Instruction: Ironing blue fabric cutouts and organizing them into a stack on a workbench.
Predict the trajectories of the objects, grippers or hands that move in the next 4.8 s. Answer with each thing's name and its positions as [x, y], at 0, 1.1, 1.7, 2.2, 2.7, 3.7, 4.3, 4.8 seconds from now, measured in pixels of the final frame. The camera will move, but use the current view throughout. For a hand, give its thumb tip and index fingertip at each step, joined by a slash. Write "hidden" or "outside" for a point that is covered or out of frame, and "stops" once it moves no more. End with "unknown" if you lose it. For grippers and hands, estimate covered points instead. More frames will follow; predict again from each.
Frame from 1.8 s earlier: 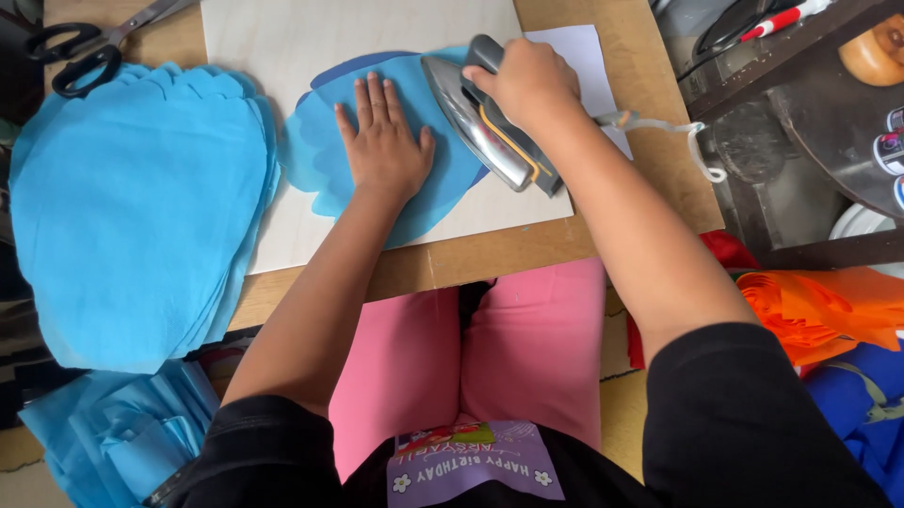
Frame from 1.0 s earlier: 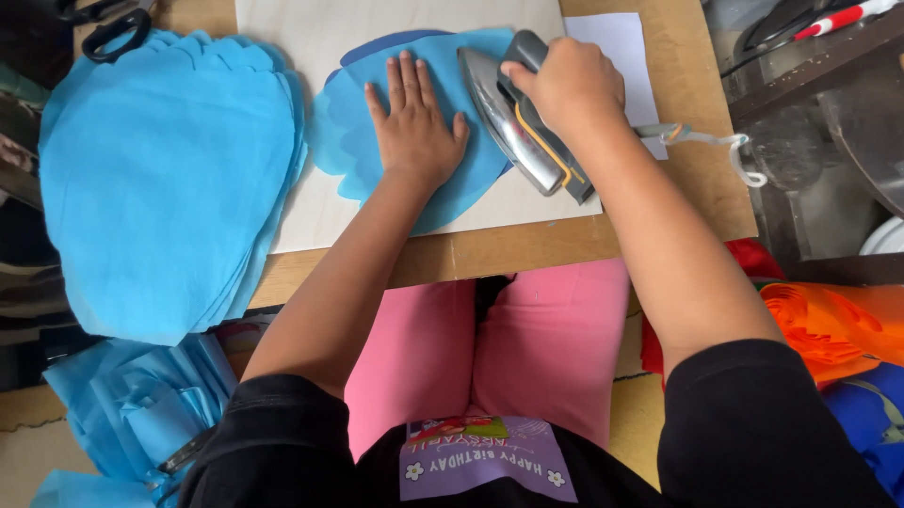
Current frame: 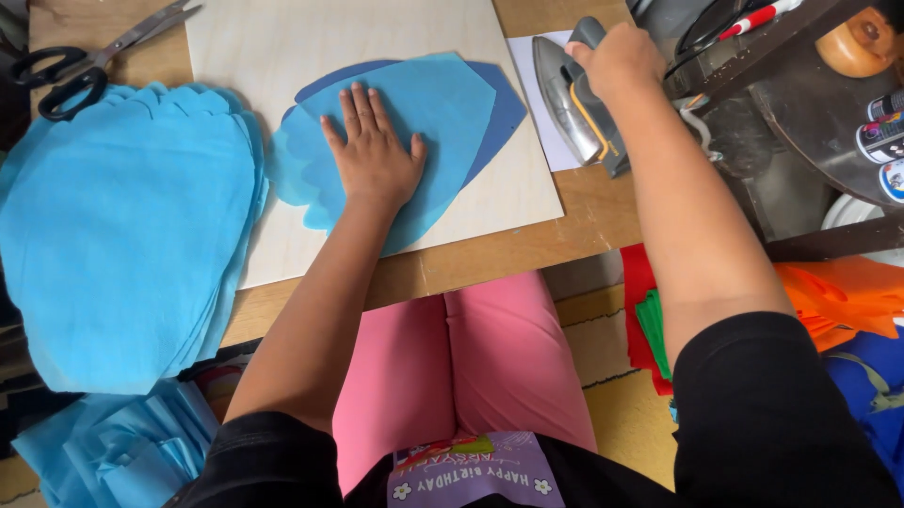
single light blue fabric petal: [388, 148] [383, 148] [385, 143] [364, 286] [413, 320] [106, 227] [145, 222] [147, 221]
dark blue petal template: [497, 116] [497, 116] [497, 116] [497, 116] [497, 116] [497, 116] [399, 139] [408, 170]
left hand: [419, 132]/[370, 89] [433, 147]/[427, 90] [514, 312]/[529, 286] [340, 215]/[400, 208] [291, 246]/[369, 250] [17, 199]/[6, 178] [192, 205]/[142, 140] [221, 204]/[176, 147]
right hand: [569, 43]/[611, 57] [470, 87]/[488, 77] [460, 64]/[481, 61] [412, 397]/[432, 383] [552, 257]/[509, 247] [220, 138]/[223, 110] [402, 144]/[410, 93] [408, 252]/[415, 166]

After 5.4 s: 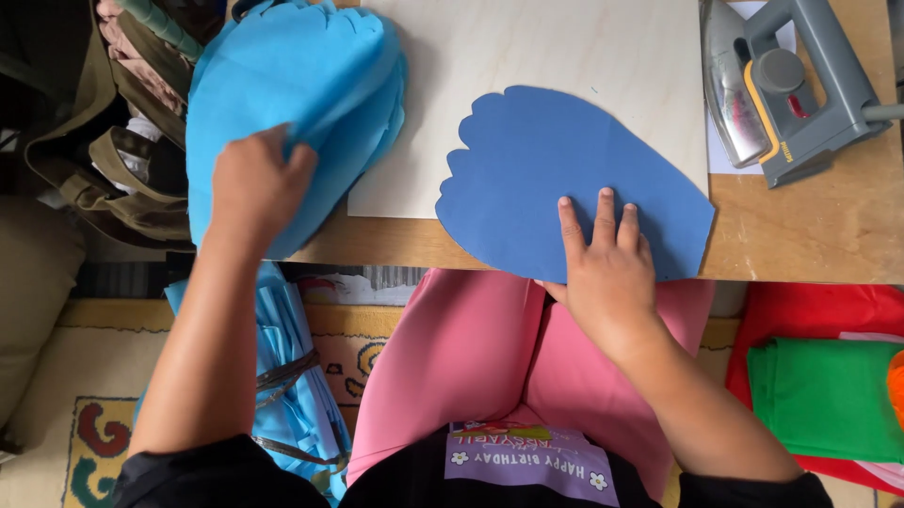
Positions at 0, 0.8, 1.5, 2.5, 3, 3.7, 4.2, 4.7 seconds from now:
dark blue petal template: [568, 186] [733, 171] [574, 171] [534, 160] [533, 143] [533, 143] hidden hidden
stack of large light blue fabric petals: [297, 120] [297, 127] [248, 86] hidden hidden [509, 84] [556, 165] [538, 115]
left hand: [304, 153]/[291, 147] [288, 269]/[312, 191] [157, 137]/[158, 148] unknown
right hand: [543, 286]/[569, 201] [855, 234]/[867, 185] [622, 203]/[644, 156] [594, 218]/[643, 171] [262, 131]/[245, 129] [361, 52]/[365, 12] [635, 22]/[603, 22] [634, 31]/outside

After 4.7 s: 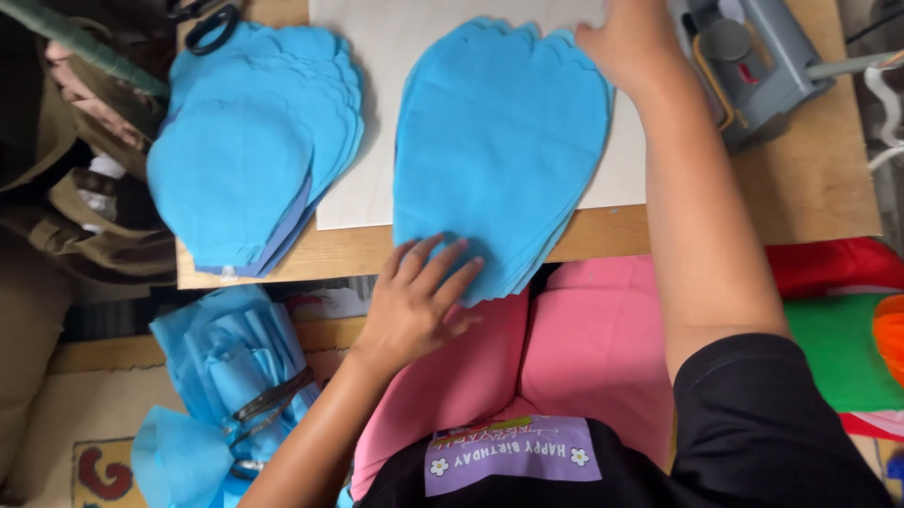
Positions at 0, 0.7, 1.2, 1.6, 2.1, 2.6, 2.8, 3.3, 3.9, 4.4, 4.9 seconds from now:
gray clothes iron: [746, 63] [590, 75] [511, 65] [507, 42] [525, 48] [545, 53] [542, 46] [631, 48] [732, 50] stops
left hand: [479, 309]/[476, 260] [475, 208]/[498, 187] [476, 206]/[491, 189] [477, 205]/[490, 188] [478, 206]/[493, 190] [478, 202]/[495, 185] [473, 208]/[496, 189] [476, 213]/[499, 193] outside outside outside
right hand: [577, 22]/outside [522, 59]/[581, 6] [457, 53]/[506, 7] [452, 24]/outside unknown

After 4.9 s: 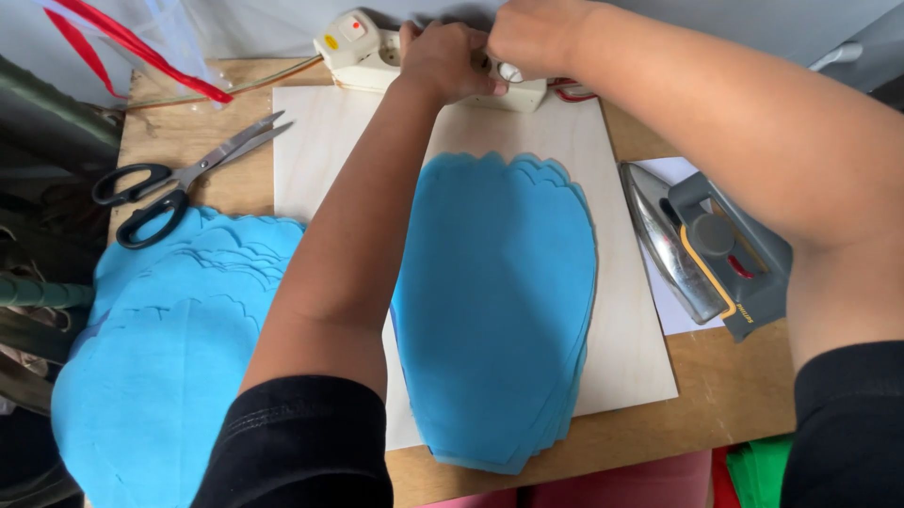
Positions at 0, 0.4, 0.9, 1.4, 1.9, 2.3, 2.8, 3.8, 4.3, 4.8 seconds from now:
cream power strip: [427, 71] [426, 68] [439, 69] [439, 100] hidden hidden hidden [425, 50] stops
left hand: [503, 88]/[486, 76] [504, 88]/[495, 69] [509, 95]/[498, 73] [476, 173]/[472, 94] outside outside [449, 499]/[467, 447] [517, 107]/[506, 58] [512, 107]/[504, 66] [508, 118]/[503, 75]
right hand: [515, 62]/[521, 62] [520, 64]/[528, 64] [532, 70]/[539, 74] unknown

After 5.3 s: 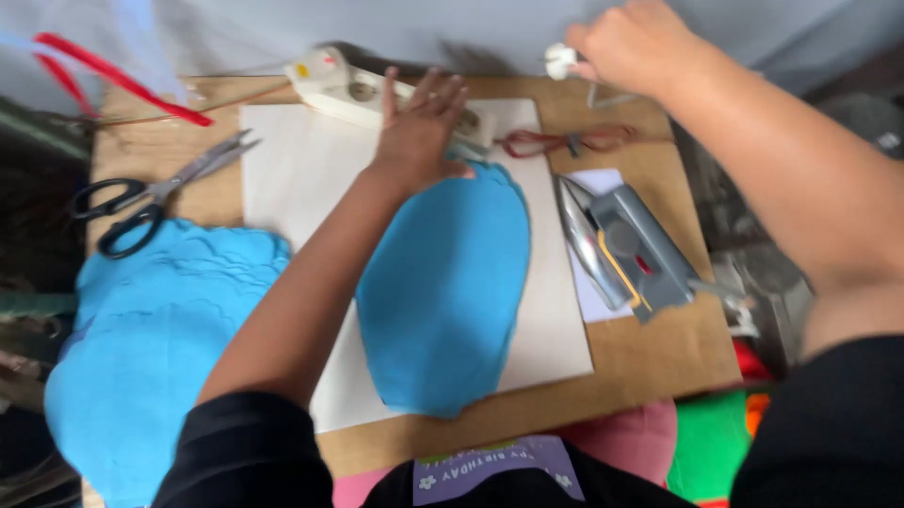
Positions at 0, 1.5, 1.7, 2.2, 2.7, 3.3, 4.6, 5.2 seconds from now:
stack of mixed-size blue fabric petals: [153, 339] [153, 339] [153, 339] [171, 322] [146, 324] [155, 321] [162, 319] [168, 318]
white electric plug: [561, 61] [552, 144] stops
cream power strip: [393, 102] [419, 221] stops
left hand: [470, 179]/[463, 93] [233, 405]/[204, 343] [219, 397]/[188, 346] [266, 371]/[200, 343] [200, 359]/[189, 358] [234, 364]/[181, 336] [232, 410]/[184, 353] [221, 380]/[190, 360]
right hand: [569, 74]/[588, 50] [458, 396]/[451, 388] [380, 384]/[370, 354] [260, 319]/[261, 295] [253, 321]/[233, 301] [227, 341]/[218, 303] [263, 298]/[246, 299] [247, 306]/[248, 309]

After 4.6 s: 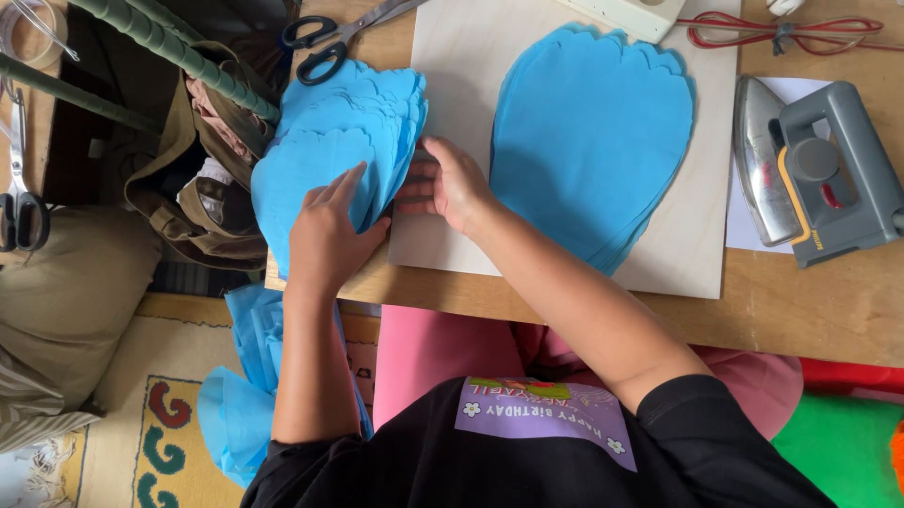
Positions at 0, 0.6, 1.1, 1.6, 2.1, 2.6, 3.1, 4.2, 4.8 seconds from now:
stack of large light blue fabric petals: [590, 144] [590, 144] [590, 144] [590, 144] [590, 144] [590, 144] [577, 157] [470, 154] [454, 155]
stack of mixed-size blue fabric petals: [336, 155] [340, 157] [338, 158] [337, 158] [344, 157] [308, 156] [322, 139] [313, 120] [310, 128]
left hand: [386, 225]/[361, 166] [383, 197]/[362, 176] [395, 189]/[368, 170] [386, 179]/[366, 170] [383, 193]/[365, 188] [342, 206]/[320, 159] [335, 206]/[331, 188] [320, 199]/[317, 212] [320, 203]/[323, 212]
right hand: [423, 141]/[408, 143] [412, 142]/[409, 150] [419, 134]/[406, 146] [420, 140]/[408, 148] [413, 163]/[411, 149] [525, 143]/[528, 108] [630, 148]/[674, 158] [557, 143]/[612, 94] [508, 151]/[553, 123]

